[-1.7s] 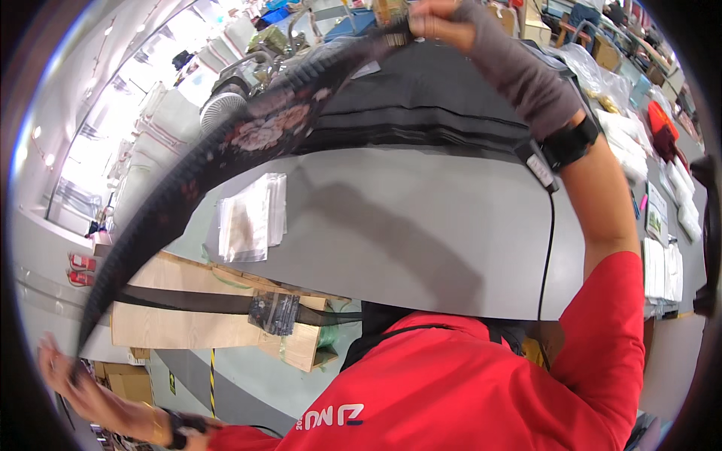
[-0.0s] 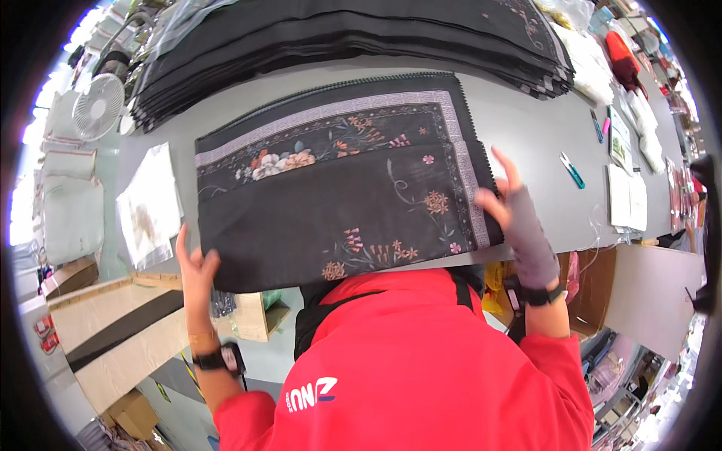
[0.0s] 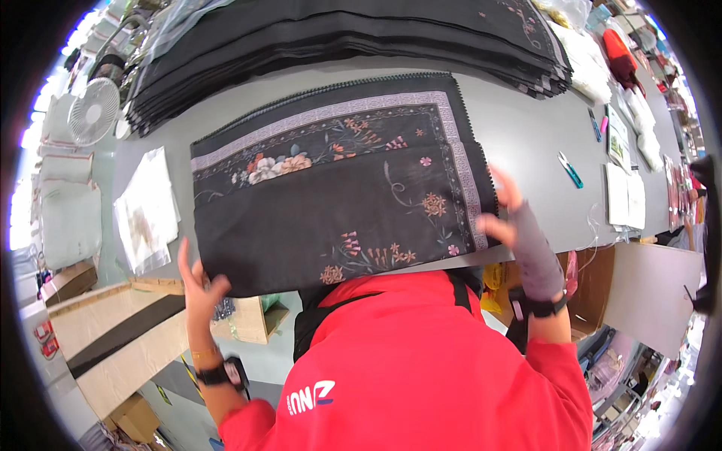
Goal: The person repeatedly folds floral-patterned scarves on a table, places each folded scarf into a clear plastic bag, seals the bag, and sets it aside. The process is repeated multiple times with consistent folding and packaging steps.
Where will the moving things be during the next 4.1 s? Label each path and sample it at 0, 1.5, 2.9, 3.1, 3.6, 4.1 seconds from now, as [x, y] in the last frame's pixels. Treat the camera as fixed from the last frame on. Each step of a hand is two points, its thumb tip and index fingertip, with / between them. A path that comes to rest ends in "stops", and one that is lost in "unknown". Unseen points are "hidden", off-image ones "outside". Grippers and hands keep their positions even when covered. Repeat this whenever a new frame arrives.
black floral scarf: [338, 189] [341, 148] [443, 162] [444, 161] [404, 153] [395, 162]
left hand: [219, 270]/[204, 241] [258, 156]/[278, 159] [421, 205]/[426, 193] [428, 206]/[425, 192] [358, 137]/[360, 133] [381, 205]/[368, 147]
right hand: [476, 221]/[485, 174] [330, 143]/[336, 108] [532, 184]/[531, 179] [530, 181]/[522, 178] [379, 209]/[376, 187] [431, 214]/[409, 193]

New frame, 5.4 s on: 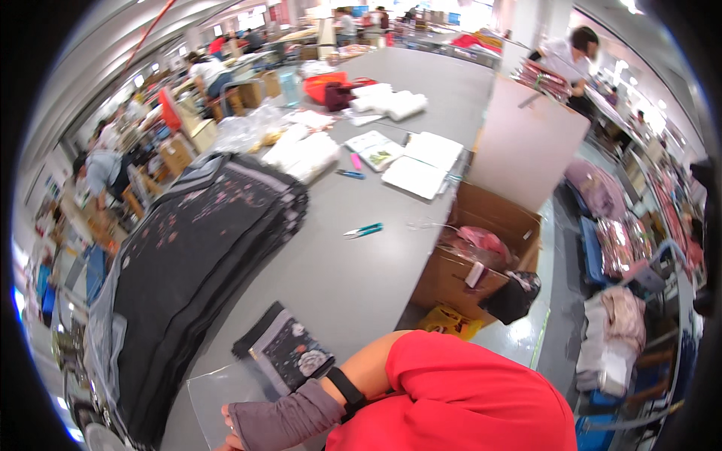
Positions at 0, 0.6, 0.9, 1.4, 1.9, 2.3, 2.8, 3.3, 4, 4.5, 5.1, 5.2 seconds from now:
black floral scarf: [284, 351] [284, 351] [284, 351] [284, 351] [284, 351] [273, 353] [302, 369] [303, 382] [269, 378] [245, 377] [251, 388] [254, 387]
clear plastic bag: [226, 404] hidden hidden hidden hidden [167, 421] [244, 398] [252, 391] [244, 381] [248, 375] [260, 386] [263, 386]
left hand: [234, 448]/[230, 444] [275, 386]/[269, 375] [265, 380]/[267, 374] [268, 388]/[267, 380] [263, 430]/[258, 420] [195, 443]/[182, 435] [296, 401]/[269, 394] [294, 404]/[276, 390] [310, 404]/[298, 383] [334, 401]/[294, 388] [265, 391]/[245, 369] [280, 393]/[251, 366]
right hand: [243, 435]/[239, 429] [265, 382]/[268, 380] [272, 369]/[273, 367] [268, 380]/[267, 374] [300, 402]/[292, 397] [312, 373]/[291, 358] [307, 387]/[275, 376] [307, 393]/[278, 385] [317, 372]/[281, 373] [274, 380]/[245, 376] [306, 404]/[277, 402] [314, 408]/[284, 403]

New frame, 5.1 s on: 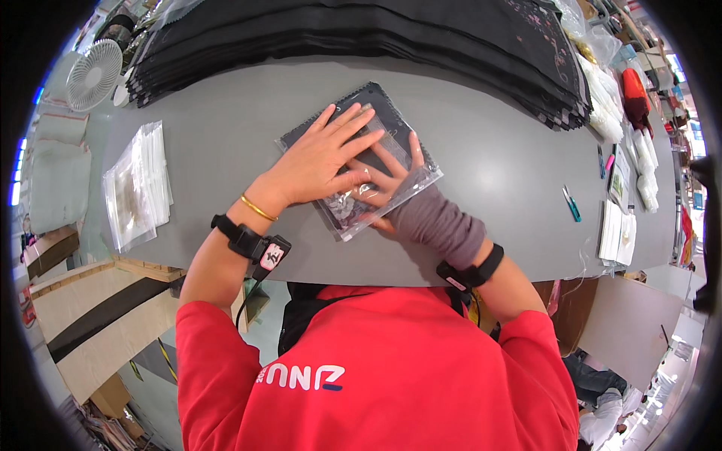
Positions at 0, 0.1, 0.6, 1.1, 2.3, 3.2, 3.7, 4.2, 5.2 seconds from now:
black floral scarf: [359, 156] [359, 158] [358, 153] [363, 158] [194, 321] hidden hidden hidden hidden
clear plastic bag: [361, 160] [361, 162] [358, 156] [368, 158] [203, 313] hidden hidden hidden hidden
bundle of black floral scarves: [367, 17] [367, 17] [367, 17] [367, 17] [367, 17] outside outside outside [398, 6]
left hand: [363, 174]/[377, 133] [368, 190]/[380, 135] [359, 229]/[370, 202] [357, 240]/[356, 232] [203, 325]/[201, 312] [133, 276]/[137, 267] outside/[325, 11] outside unknown
right hand: [368, 223]/[351, 191] [369, 236]/[355, 199] [413, 202]/[409, 169] [386, 232]/[381, 228] [284, 219]/[284, 222] [534, 90]/[541, 81] [586, 54]/[580, 37] [599, 3]/outside unknown

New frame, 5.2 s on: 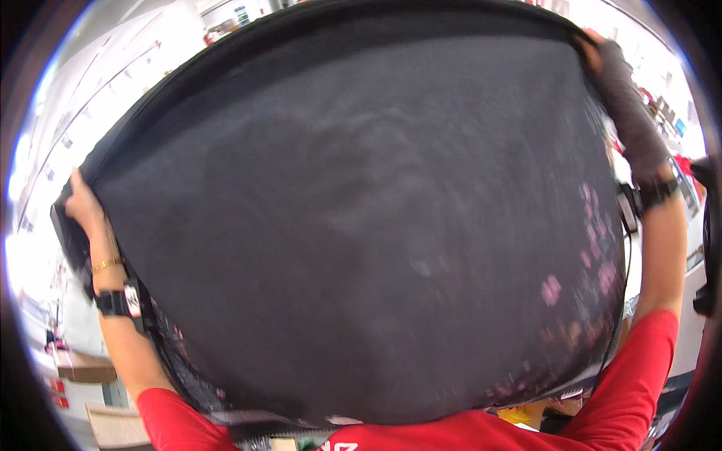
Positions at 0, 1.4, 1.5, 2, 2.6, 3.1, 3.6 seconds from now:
bundle of black floral scarves: [355, 214] [374, 184] stops
black floral scarf: hidden [435, 169] [439, 169] [457, 171] [395, 173] [406, 171] [418, 170]
left hand: [76, 160]/[79, 168] [527, 219]/[527, 210] [528, 211]/[525, 208] [536, 188]/[534, 185] [537, 194]/[532, 192] [526, 202]/[521, 205] [531, 208]/[526, 206]
right hand: [574, 40]/[570, 28] [541, 222]/[538, 217] [543, 221]/[539, 217] [541, 209]/[543, 210] [544, 203]/[538, 184] [540, 206]/[530, 199] [548, 208]/[535, 203]

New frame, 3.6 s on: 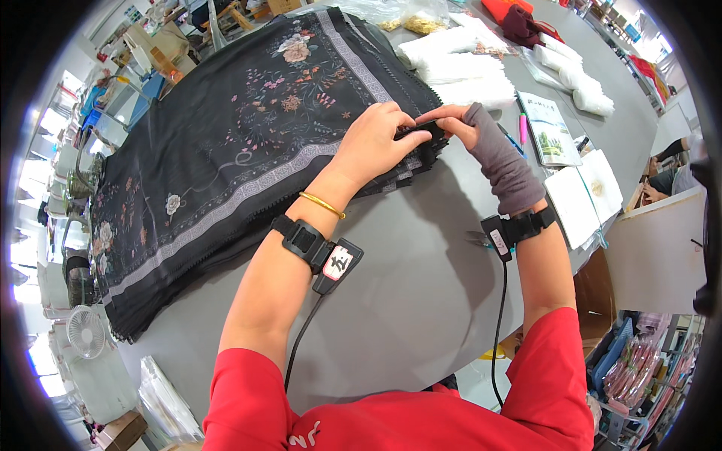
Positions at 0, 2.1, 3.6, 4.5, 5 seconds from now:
black floral scarf: [237, 141] [158, 196] [134, 155] outside [132, 330]
left hand: [413, 132]/[408, 130] [139, 253]/[136, 249] [92, 303]/[83, 295] unknown
right hand: [442, 125]/[423, 122] [277, 77]/[277, 76] unknown

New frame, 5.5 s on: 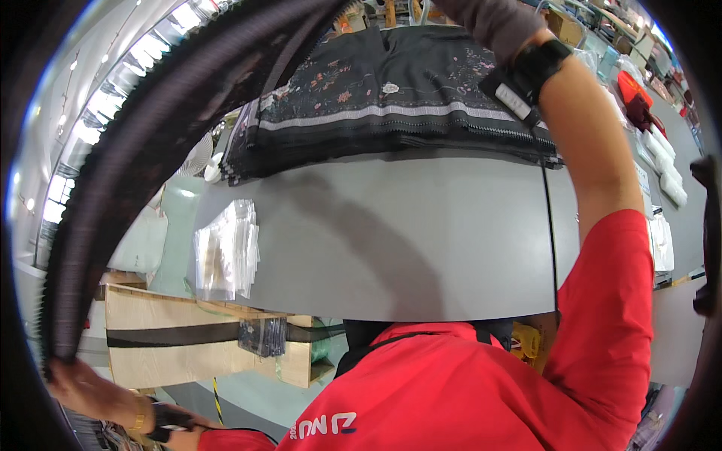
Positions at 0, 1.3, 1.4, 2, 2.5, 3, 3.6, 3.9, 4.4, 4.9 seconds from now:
black floral scarf: [158, 130] [416, 271] [416, 264] [417, 254] [418, 226] [411, 227] [434, 223] [400, 225] [406, 224] [425, 216]
left hand: [49, 350]/[41, 338] [248, 355]/[249, 348] [243, 312]/[249, 312] [282, 328]/[292, 305] [285, 219]/[276, 206] [294, 266]/[279, 258] [395, 255]/[405, 221] [411, 269]/[414, 249] [245, 254]/[241, 253] [240, 262]/[238, 261]
right hand: outside [545, 326]/[535, 333] [552, 296]/[543, 299] [519, 320]/[521, 303] [501, 178]/[514, 170] [514, 233]/[529, 217] [473, 219]/[475, 212] [410, 261]/[389, 231] [389, 252]/[373, 226] [408, 242]/[398, 217]

